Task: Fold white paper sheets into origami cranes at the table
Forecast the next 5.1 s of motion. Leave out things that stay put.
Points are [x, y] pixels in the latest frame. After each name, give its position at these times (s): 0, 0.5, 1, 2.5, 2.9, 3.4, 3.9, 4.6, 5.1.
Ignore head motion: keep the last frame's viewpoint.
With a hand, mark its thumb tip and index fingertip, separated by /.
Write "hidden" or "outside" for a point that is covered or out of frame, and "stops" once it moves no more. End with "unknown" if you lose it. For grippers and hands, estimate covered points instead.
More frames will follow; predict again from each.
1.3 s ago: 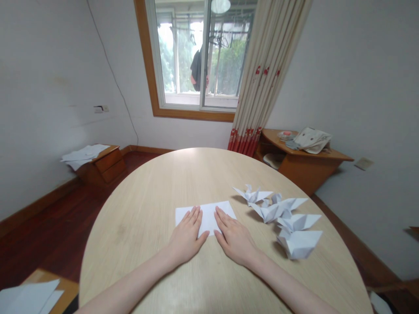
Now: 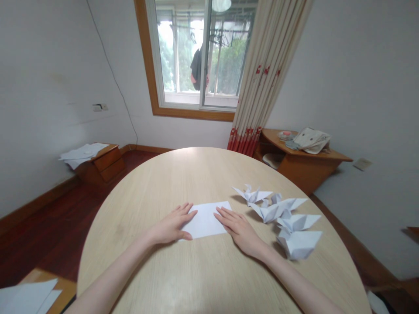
white origami paper sheet: [204, 221] [204, 221] [203, 221] [214, 220] [217, 220] [212, 221] [214, 222] [218, 223] [219, 226]
left hand: [193, 238]/[198, 212] [193, 241]/[195, 205] [193, 240]/[197, 205] [196, 224]/[204, 219] [197, 225]/[202, 224] [194, 225]/[200, 225] [198, 223]/[201, 221] [194, 217]/[203, 215] [194, 218]/[199, 224]
right hand: [224, 225]/[212, 214] [224, 225]/[212, 215] [223, 227]/[212, 215] [232, 229]/[220, 218] [229, 228]/[223, 221] [221, 226]/[216, 220] [230, 228]/[219, 219] [253, 227]/[233, 217] [256, 232]/[235, 226]

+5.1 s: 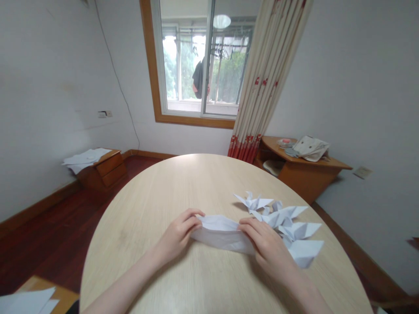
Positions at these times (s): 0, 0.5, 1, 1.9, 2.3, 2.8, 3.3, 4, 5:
white origami paper sheet: [221, 233] [221, 233] [220, 234] [222, 238] [221, 239] [221, 244] [217, 244] [219, 240] [222, 269]
left hand: [197, 224]/[202, 231] [200, 232]/[208, 231] [192, 232]/[205, 213] [206, 233]/[208, 230] [208, 234]/[211, 229] [210, 238]/[207, 231] [211, 239]/[202, 225] [208, 227]/[205, 230] [213, 238]/[207, 244]
right hand: [258, 240]/[237, 233] [252, 242]/[232, 234] [246, 236]/[234, 218] [233, 234]/[228, 237] [230, 238]/[218, 228] [227, 242]/[215, 230] [223, 246]/[217, 234] [223, 245]/[227, 236] [227, 239]/[225, 243]

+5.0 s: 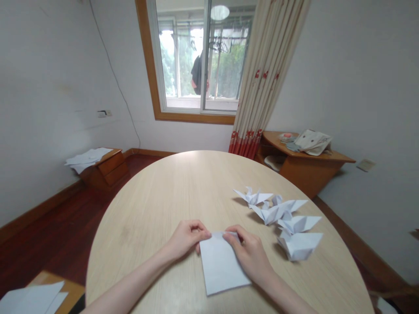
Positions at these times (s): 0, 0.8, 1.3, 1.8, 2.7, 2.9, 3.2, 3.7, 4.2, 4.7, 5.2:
white origami paper sheet: [222, 262] [209, 269] [219, 241] [215, 242] [214, 242] [214, 243] [215, 245] [215, 248] [216, 245] stops
left hand: [212, 232]/[207, 238] [207, 225]/[210, 221] [206, 232]/[215, 225] [206, 237]/[215, 223] [214, 270]/[213, 223] [213, 260]/[215, 225] [213, 249]/[214, 232] [203, 237]/[214, 226] [203, 231]/[212, 220] [201, 224]/[208, 216] [200, 232]/[210, 234]
right hand: [226, 233]/[224, 237] [219, 241]/[220, 252] [230, 224]/[230, 233] [226, 225]/[223, 225] [223, 245]/[213, 229] [220, 255]/[213, 230] [221, 256]/[213, 233] [229, 242]/[214, 237] [227, 228]/[224, 220] [228, 229]/[221, 225] [227, 232]/[219, 224]

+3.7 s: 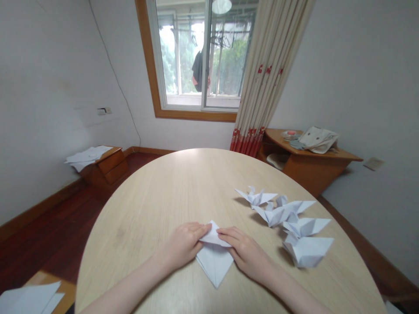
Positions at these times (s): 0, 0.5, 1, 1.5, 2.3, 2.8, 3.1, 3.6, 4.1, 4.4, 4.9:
white origami paper sheet: [215, 252] [216, 249] [214, 248] [215, 247] [214, 248] [214, 246] [213, 245] [211, 248] [211, 245] [212, 245] [214, 244]
left hand: [202, 240]/[214, 228] [202, 233]/[212, 222] [200, 226]/[207, 217] [199, 235]/[210, 236] [205, 246]/[211, 235] [204, 237]/[209, 237] [201, 235]/[205, 237] [195, 237]/[206, 236] [199, 235]/[209, 237] [201, 235]/[211, 236] [212, 258]/[204, 244]
right hand: [230, 245]/[213, 240] [228, 231]/[225, 222] [229, 232]/[222, 227] [228, 235]/[219, 226] [226, 248]/[217, 226] [225, 239]/[219, 244] [223, 238]/[221, 245] [237, 255]/[213, 244] [231, 254]/[217, 254] [225, 252]/[222, 257] [229, 242]/[226, 250]

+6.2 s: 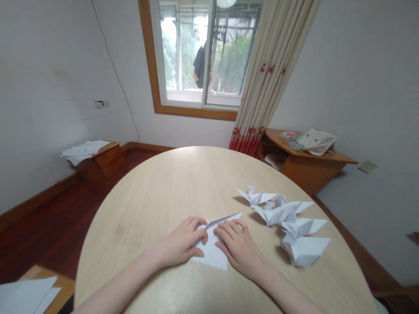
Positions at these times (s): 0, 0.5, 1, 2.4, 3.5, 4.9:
white origami paper sheet: [212, 243] [214, 243] [213, 239] [212, 233] [213, 233] [209, 239]
left hand: [203, 254]/[205, 246] [197, 246]/[213, 246] [191, 238]/[214, 239] [213, 248]/[213, 225] [211, 248]/[216, 228] [213, 238]/[216, 236]
right hand: [218, 240]/[214, 236] [226, 239]/[218, 232] [223, 235]/[221, 211] [218, 240]/[212, 220] [217, 249]/[218, 223] [220, 239]/[212, 227]

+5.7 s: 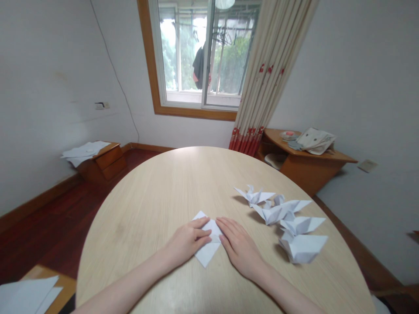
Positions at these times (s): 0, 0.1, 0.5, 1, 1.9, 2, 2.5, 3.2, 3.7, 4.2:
white origami paper sheet: [208, 238] [208, 238] [209, 238] [208, 239] [205, 235] [206, 234] [209, 227] [207, 231] [207, 228] [209, 227]
left hand: [209, 239]/[214, 233] [208, 239]/[213, 232] [210, 238]/[213, 231] [204, 240]/[212, 230] [201, 233]/[214, 239] [201, 234]/[213, 239] [207, 239]/[207, 233] [206, 235]/[204, 221] [202, 230]/[204, 220] [200, 227]/[202, 231]
right hand: [221, 235]/[213, 222] [221, 235]/[213, 222] [221, 234]/[213, 223] [230, 235]/[214, 223] [232, 240]/[209, 225] [231, 240]/[209, 226] [225, 237]/[211, 228] [225, 239]/[211, 234] [225, 249]/[207, 243] [220, 258]/[204, 256]

